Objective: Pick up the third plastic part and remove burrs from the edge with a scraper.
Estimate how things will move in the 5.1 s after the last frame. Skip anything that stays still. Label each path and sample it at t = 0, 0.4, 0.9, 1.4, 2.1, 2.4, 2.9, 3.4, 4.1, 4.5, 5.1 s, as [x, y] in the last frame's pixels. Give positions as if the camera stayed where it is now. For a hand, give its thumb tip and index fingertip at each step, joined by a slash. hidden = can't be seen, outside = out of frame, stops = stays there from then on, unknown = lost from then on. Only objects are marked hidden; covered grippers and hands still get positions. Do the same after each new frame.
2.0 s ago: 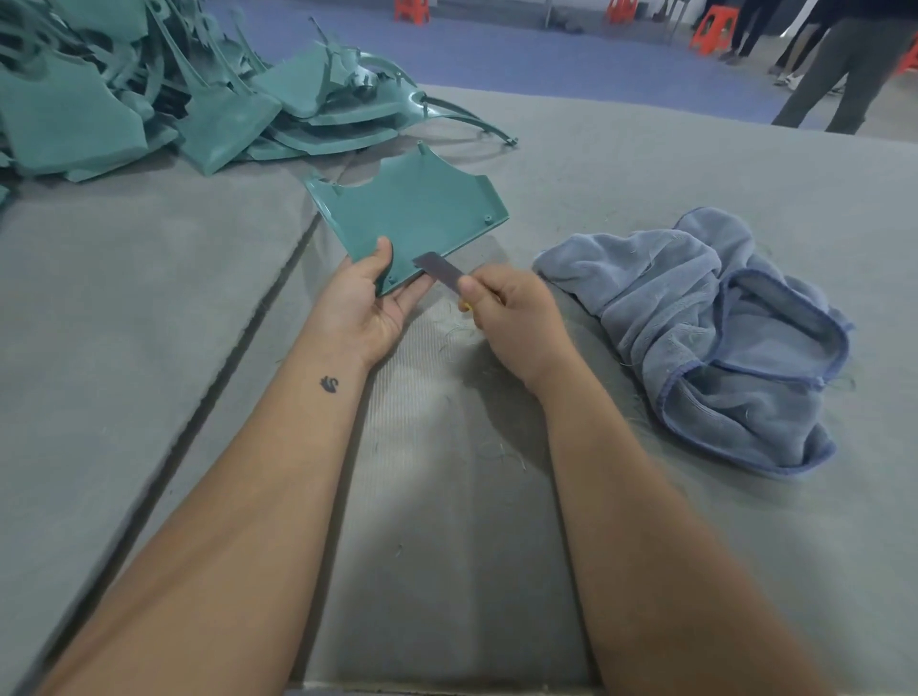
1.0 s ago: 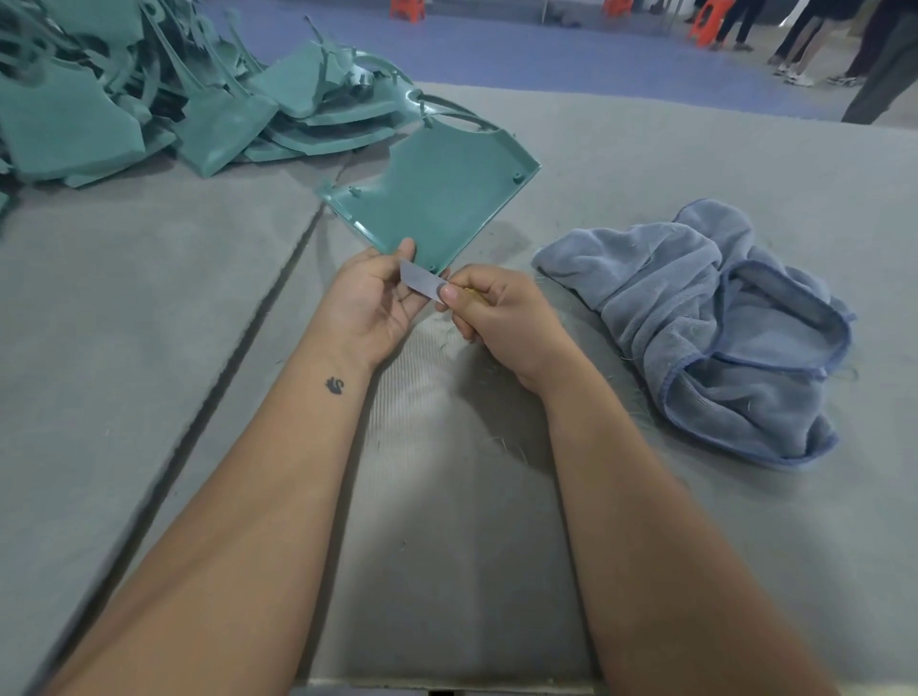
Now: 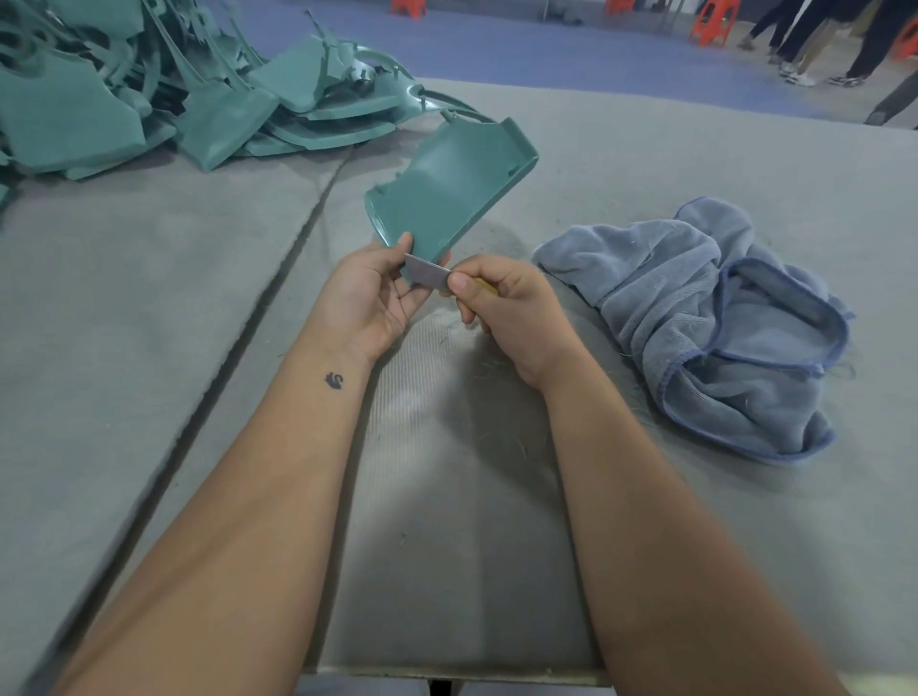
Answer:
teal plastic panel with curved arm: [448, 187] [448, 184] [438, 194] [454, 194] [438, 205] [422, 207] [431, 211] [427, 206] [428, 202] [434, 179] [420, 192]
metal scraper with yellow handle: [443, 280] [445, 275] [491, 234] [465, 256] [560, 230] [539, 229] [517, 230] [509, 228] [461, 263] [555, 236] [489, 269]
left hand: [412, 241]/[426, 231] [411, 239]/[424, 227] [407, 240]/[418, 229] [418, 241]/[428, 227] [409, 245]/[413, 217] [409, 254]/[398, 205] [405, 253]/[406, 220] [403, 251]/[407, 221] [403, 249]/[409, 216] [430, 241]/[431, 203] [411, 244]/[416, 208]
right hand: [453, 280]/[447, 293] [458, 276]/[448, 288] [494, 242]/[481, 255] [476, 259]/[465, 268] [571, 227]/[545, 238] [542, 233]/[529, 242] [517, 243]/[509, 242] [509, 241]/[496, 234] [477, 275]/[464, 283] [555, 252]/[544, 254] [509, 279]/[507, 292]

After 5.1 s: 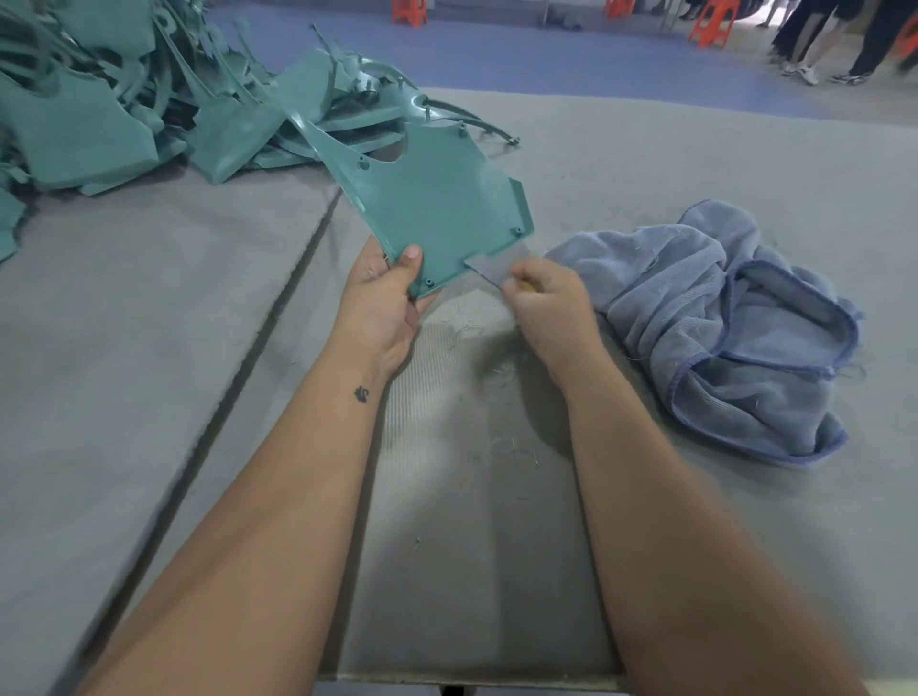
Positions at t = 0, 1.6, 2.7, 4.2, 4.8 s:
teal plastic panel with curved arm: [427, 201] [428, 223] [386, 292] [509, 211] [517, 209]
metal scraper with yellow handle: [496, 276] [548, 233] [561, 224] [536, 244] [468, 269]
left hand: [419, 252]/[424, 217] [403, 239]/[399, 212] [342, 257]/[368, 262] [459, 257]/[469, 281] [455, 270]/[463, 288]
right hand: [516, 285]/[514, 297] [544, 247]/[552, 246] [551, 256]/[555, 211] [504, 233]/[488, 269] [477, 267]/[469, 292]

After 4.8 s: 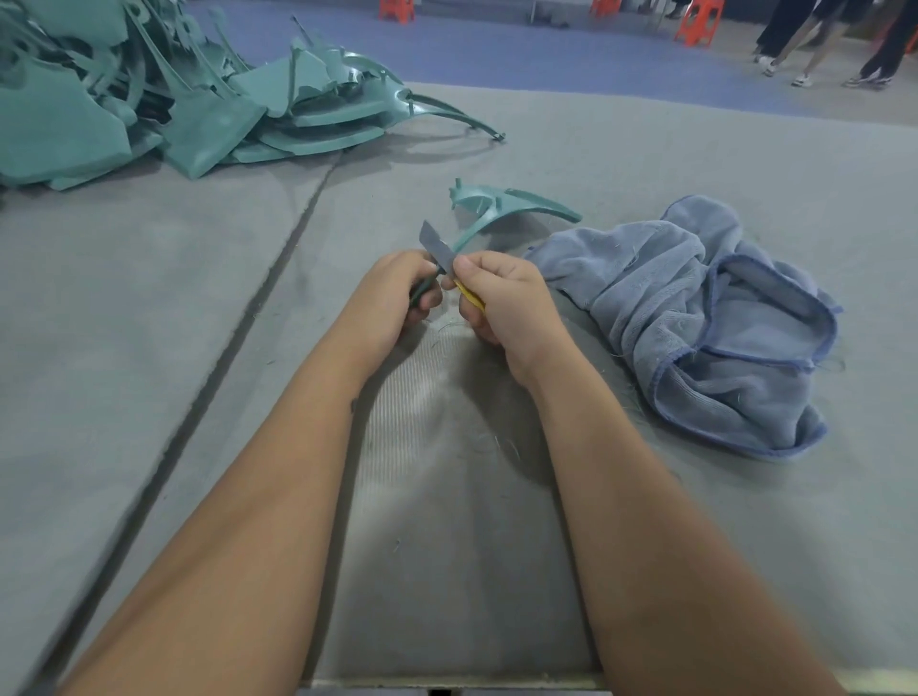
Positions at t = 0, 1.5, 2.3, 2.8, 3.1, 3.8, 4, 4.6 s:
metal scraper with yellow handle: [449, 265] [528, 233] [438, 266] [455, 252] [458, 246] [476, 238] [481, 238] [522, 230]
left hand: [435, 266]/[444, 284] [453, 245]/[461, 263] [416, 269]/[444, 273] [449, 243]/[455, 255] [454, 236]/[458, 265] [438, 236]/[445, 266] [438, 236]/[446, 267] [450, 243]/[455, 272]
right hand: [458, 263]/[450, 289] [532, 240]/[514, 258] [452, 263]/[448, 294] [467, 256]/[459, 281] [472, 252]/[467, 283] [487, 244]/[481, 277] [493, 242]/[483, 275] [532, 240]/[510, 261]

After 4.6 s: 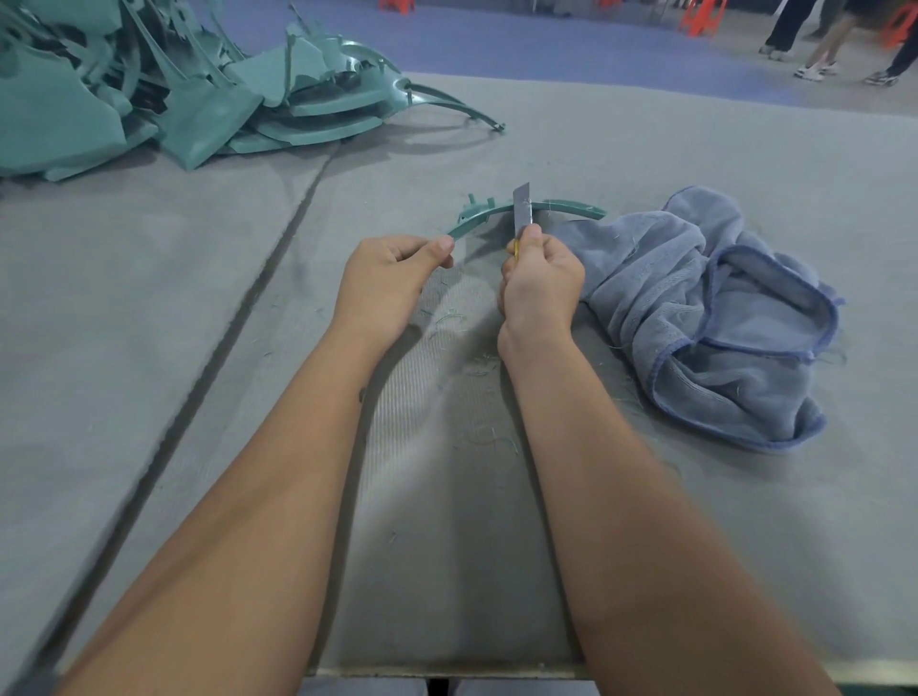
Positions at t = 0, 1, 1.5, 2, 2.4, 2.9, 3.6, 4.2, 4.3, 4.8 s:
teal plastic panel with curved arm: [502, 208] [513, 181] [480, 198] [487, 179] [488, 169] [498, 181] [488, 191] [493, 172] [492, 171] [493, 183]
metal scraper with yellow handle: [521, 221] [568, 230] [482, 234] [437, 251] [428, 258] [431, 256] [476, 226] [428, 263] [429, 262] [440, 248]
left hand: [447, 233]/[452, 263] [434, 223]/[446, 243] [409, 304]/[407, 286] [427, 270]/[444, 271] [446, 276]/[457, 272] [440, 266]/[451, 279] [441, 258]/[441, 267] [446, 267]/[465, 250] [448, 268]/[470, 253] [448, 259]/[451, 271]
right hand: [531, 230]/[508, 252] [565, 243]/[550, 247] [492, 237]/[474, 255] [446, 253]/[442, 280] [444, 257]/[448, 290] [449, 253]/[451, 286] [484, 232]/[481, 262] [447, 258]/[458, 291] [449, 258]/[459, 293] [455, 244]/[454, 286]

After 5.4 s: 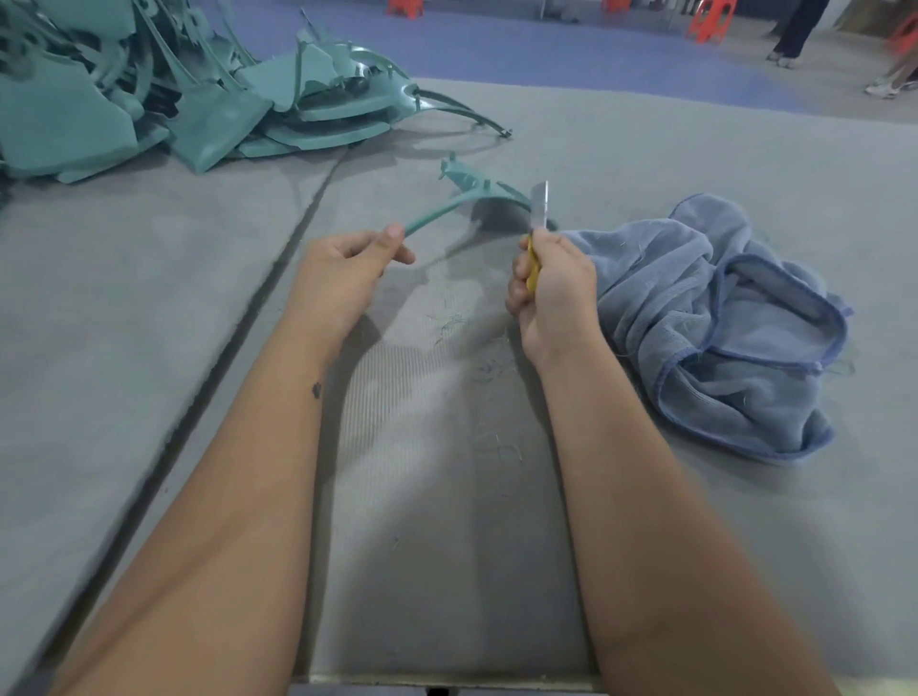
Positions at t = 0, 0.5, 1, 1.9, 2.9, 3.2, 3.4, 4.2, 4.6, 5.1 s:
teal plastic panel with curved arm: [482, 188] [453, 211] [416, 209] [435, 218] [449, 225] [450, 225] [454, 222] stops
metal scraper with yellow handle: [536, 235] [543, 236] [560, 220] [523, 248] [489, 249] [480, 254] [499, 243] [552, 243] [535, 245] [504, 249]
left hand: [398, 222]/[413, 256] [353, 233]/[346, 231] [347, 225]/[366, 210] [385, 223]/[387, 236] [416, 236]/[413, 238] [419, 239]/[413, 238] [415, 232]/[413, 224] [409, 225]/[412, 238] [408, 225]/[413, 238] [426, 236]/[423, 235]
right hand: [536, 236]/[524, 245] [541, 232]/[529, 240] [569, 225]/[536, 232] [532, 254]/[527, 271] [500, 255]/[502, 287] [489, 259]/[497, 287] [507, 251]/[514, 278] [558, 253]/[551, 283] [542, 255]/[541, 284] [506, 257]/[511, 290]

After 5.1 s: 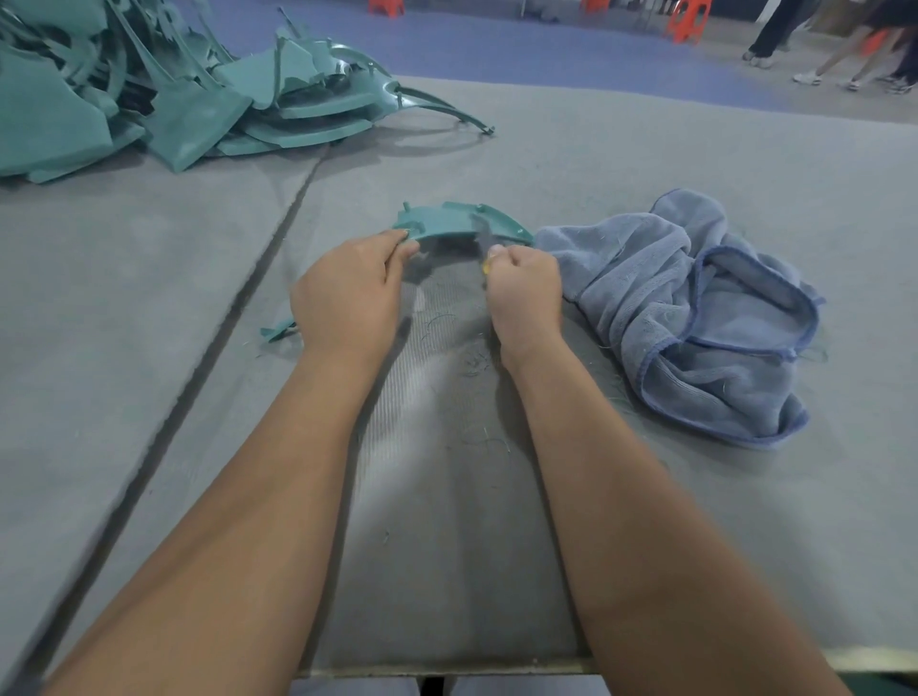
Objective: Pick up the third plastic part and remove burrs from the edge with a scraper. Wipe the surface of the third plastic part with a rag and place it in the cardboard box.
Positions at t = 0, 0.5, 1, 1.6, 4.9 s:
teal plastic panel with curved arm: [442, 221] [410, 178] [452, 182] [448, 177] [451, 198]
metal scraper with yellow handle: [486, 245] [528, 226] [481, 286] [481, 286] hidden
blue-gray rag: [686, 311] [686, 311] [700, 316] [636, 235] hidden
left hand: [409, 233]/[406, 232] [344, 193]/[345, 218] [379, 240]/[397, 245] [383, 241]/[401, 244] [434, 276]/[455, 242]
right hand: [489, 253]/[495, 285] [530, 241]/[516, 263] [586, 230]/[588, 209] [687, 181]/[674, 172] unknown

